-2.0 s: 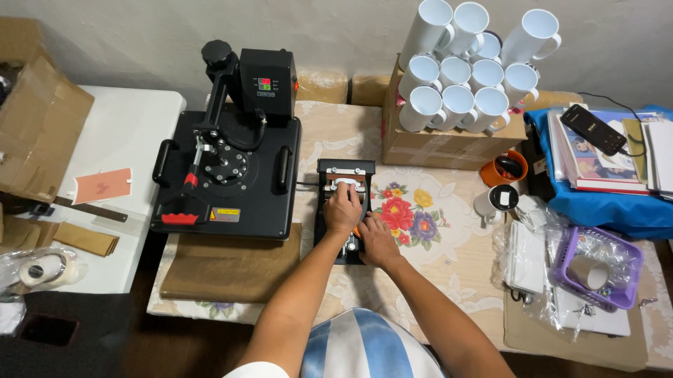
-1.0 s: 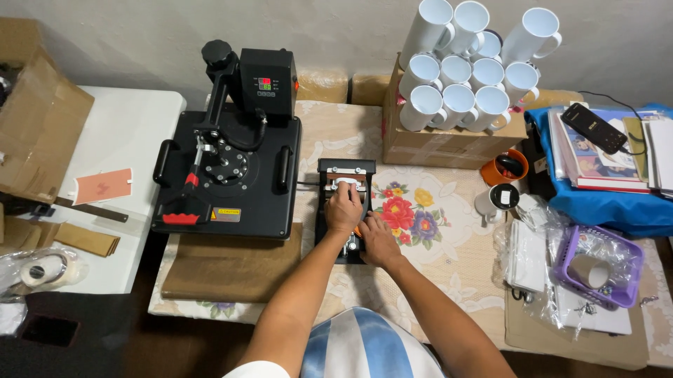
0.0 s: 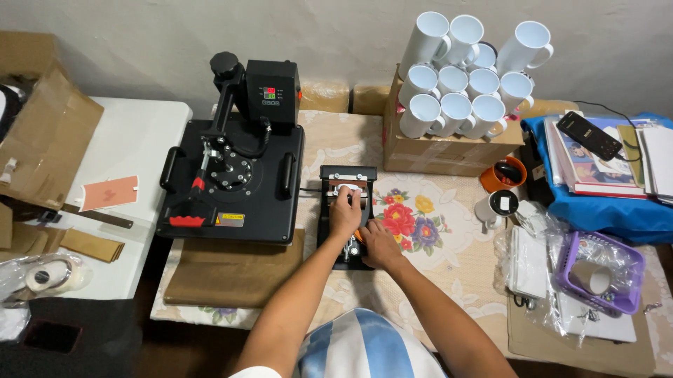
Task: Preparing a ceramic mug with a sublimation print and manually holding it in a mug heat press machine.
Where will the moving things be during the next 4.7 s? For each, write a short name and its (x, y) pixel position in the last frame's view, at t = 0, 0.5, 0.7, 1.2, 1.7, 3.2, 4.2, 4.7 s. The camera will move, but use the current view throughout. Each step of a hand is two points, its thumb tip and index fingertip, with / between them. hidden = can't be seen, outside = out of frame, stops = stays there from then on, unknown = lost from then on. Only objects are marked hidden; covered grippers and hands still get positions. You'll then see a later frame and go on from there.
right hand: (363, 260)/(362, 233) (362, 260)/(360, 231) (362, 261)/(359, 230) (363, 259)/(361, 233) (364, 261)/(365, 247) (363, 273)/(360, 234) stops

